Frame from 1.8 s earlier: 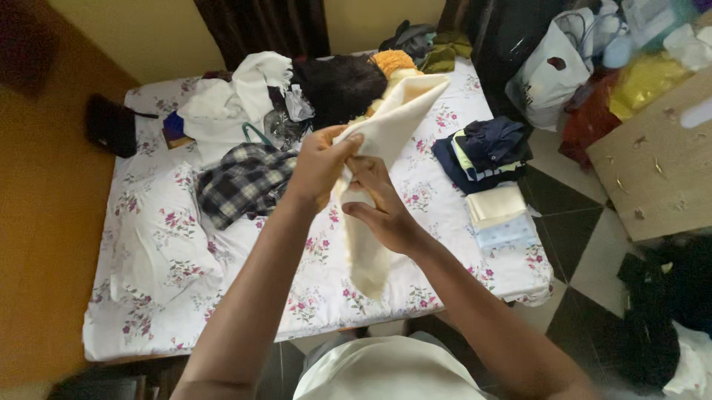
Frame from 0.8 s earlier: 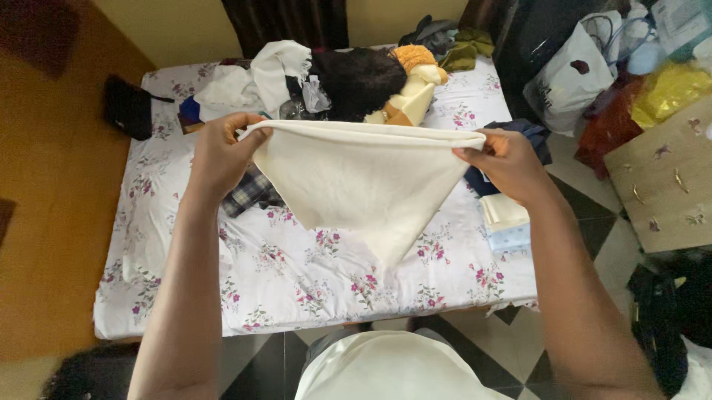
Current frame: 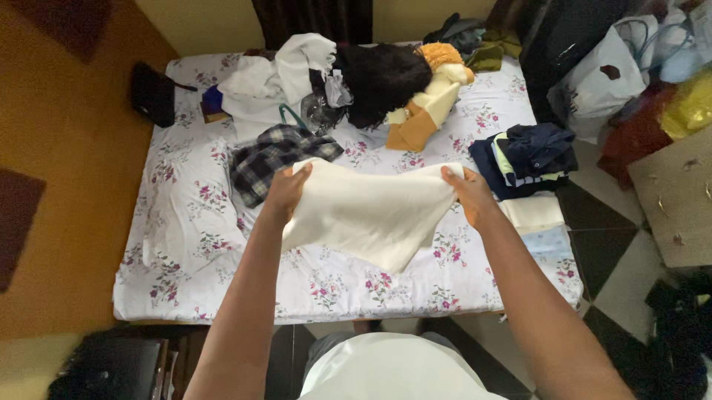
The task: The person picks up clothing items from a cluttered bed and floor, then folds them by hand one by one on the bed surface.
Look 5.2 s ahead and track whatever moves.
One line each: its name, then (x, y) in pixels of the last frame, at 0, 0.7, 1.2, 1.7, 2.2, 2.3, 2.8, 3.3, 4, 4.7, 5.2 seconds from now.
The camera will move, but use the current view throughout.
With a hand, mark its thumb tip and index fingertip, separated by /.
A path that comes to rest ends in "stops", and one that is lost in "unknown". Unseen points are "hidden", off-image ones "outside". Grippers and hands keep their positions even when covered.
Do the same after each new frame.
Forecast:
cream cloth: (373, 209) (374, 155) (372, 181) (396, 173) (389, 176) (374, 171) (323, 156) (367, 229) (413, 231) (524, 248) (551, 241)
left hand: (308, 167)/(313, 167) (302, 160)/(313, 136) (306, 149)/(299, 144) (371, 165)/(371, 159) (365, 145)/(377, 135) (345, 124)/(359, 109) (255, 107)/(284, 80) (329, 211)/(324, 185) (387, 233)/(390, 204) (523, 219)/(503, 213) (545, 224)/(550, 206)
right hand: (445, 170)/(440, 170) (451, 150)/(451, 127) (459, 152)/(462, 143) (414, 171)/(411, 163) (394, 231)/(419, 174) (375, 246)/(388, 191) (359, 230)/(380, 170) (379, 204)/(394, 185) (427, 257)/(452, 217) (553, 254)/(544, 236) (541, 259)/(541, 268)

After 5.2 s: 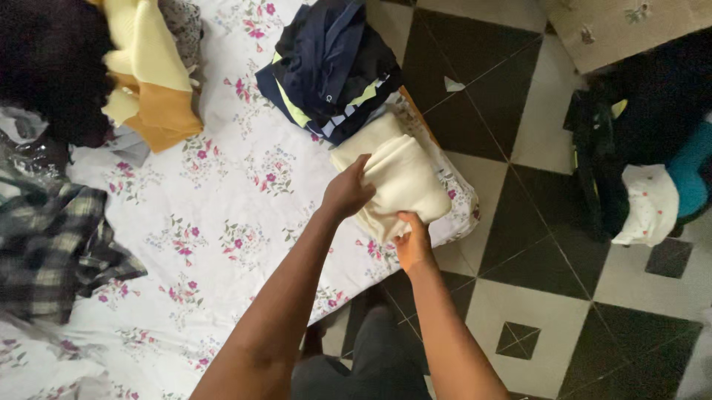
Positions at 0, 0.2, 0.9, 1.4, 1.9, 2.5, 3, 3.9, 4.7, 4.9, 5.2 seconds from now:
cream cloth: (400, 187) (401, 169) (399, 158) (392, 174) stops
left hand: (370, 192)/(370, 156) (366, 169)/(384, 138) (375, 194)/(373, 154) (337, 282)/(341, 261) (258, 357)/(259, 331) outside/(260, 399) (340, 398)/(345, 367) (630, 271)/(631, 251) outside outside outside
right hand: (397, 218)/(411, 212) (387, 195)/(434, 175) (381, 195)/(415, 160) (380, 241)/(382, 216) (377, 315)/(378, 292) (385, 377)/(387, 344) outside/(474, 366) outside/(691, 264) outside outside outside

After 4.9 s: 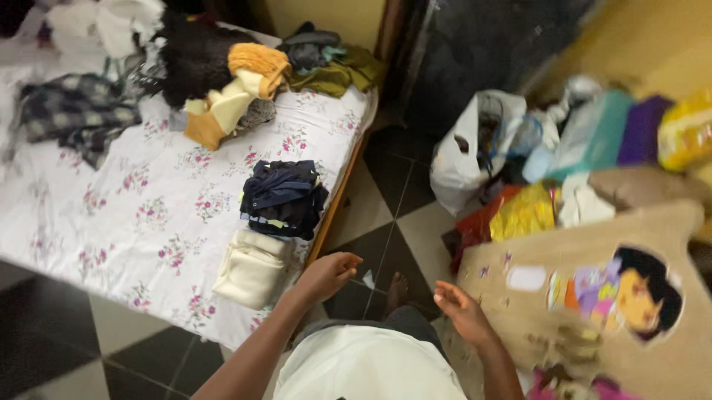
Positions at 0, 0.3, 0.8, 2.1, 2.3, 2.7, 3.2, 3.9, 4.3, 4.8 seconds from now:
yellow knit garment with orange fur: (239, 91) (239, 91) (239, 91) (243, 77) (259, 59) (310, 78) (286, 62) (293, 35) (274, 59) (287, 53)
left hand: (358, 271)/(361, 260) (379, 217)/(370, 221) (330, 129)/(331, 132) (304, 92)/(305, 98) (302, 77)/(300, 80) (310, 74)/(310, 78) (294, 89)/(289, 101) (281, 51)/(288, 57) (254, 73)/(260, 63) (269, 59)/(279, 68)
right hand: (441, 295)/(440, 282) (480, 189)/(475, 181) (397, 141)/(394, 143) (254, 74)/(257, 79) (287, 59)/(288, 65) (328, 69)/(329, 81) (338, 60)/(328, 55) (306, 22)/(294, 16) (309, 50)/(308, 58) (301, 23)/(295, 63)

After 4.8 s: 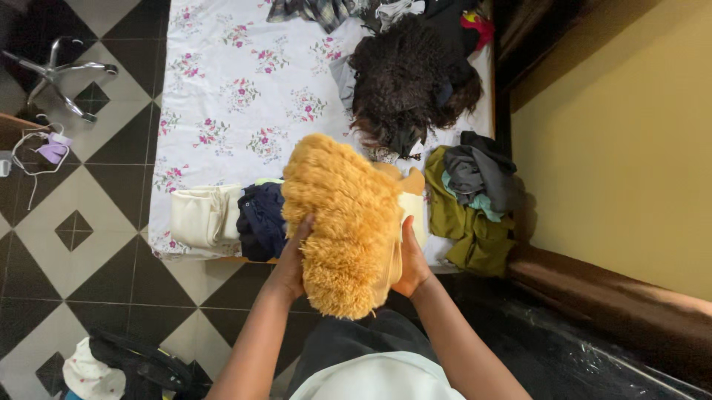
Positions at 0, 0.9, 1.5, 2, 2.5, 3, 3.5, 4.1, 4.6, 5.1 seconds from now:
yellow knit garment with orange fur: (347, 222) (330, 255) (262, 185) (324, 115) (360, 164) (389, 136) (397, 161) (367, 152) (363, 182) (360, 225)
pale yellow knit piece with mustard trim: hidden hidden (457, 216) (379, 250) (383, 278) stops
left hand: (308, 216)/(332, 213) (316, 243)/(341, 231) (191, 197)/(216, 166) (300, 154)/(322, 118) (290, 153)/(313, 128) (302, 162)/(330, 153) (323, 117)/(346, 110) (310, 149)/(290, 87) (319, 168)/(322, 128) (331, 187)/(348, 180)
right hand: (409, 217)/(363, 220) (332, 283)/(368, 230) (423, 229)/(423, 224) (372, 245)/(404, 193) (386, 151)/(379, 134) (427, 160)/(407, 136) (461, 125)/(447, 123) (432, 164)/(446, 99) (431, 152)/(429, 126) (376, 245)/(391, 177)

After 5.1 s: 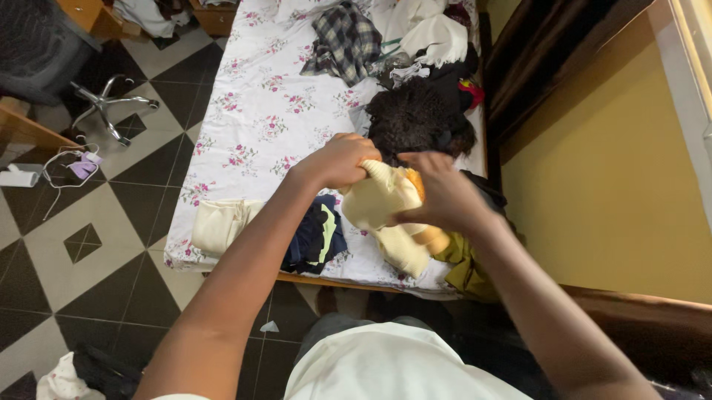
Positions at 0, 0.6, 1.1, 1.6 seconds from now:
yellow knit garment with orange fur: (384, 198) (350, 171) (389, 195) (376, 201)
left hand: (361, 172)/(375, 168) (373, 250)/(389, 242) (337, 190)/(363, 187) (324, 180)/(363, 183)
right hand: (395, 217)/(409, 167) (362, 148)/(356, 151) (474, 171)/(458, 163) (376, 220)/(384, 173)

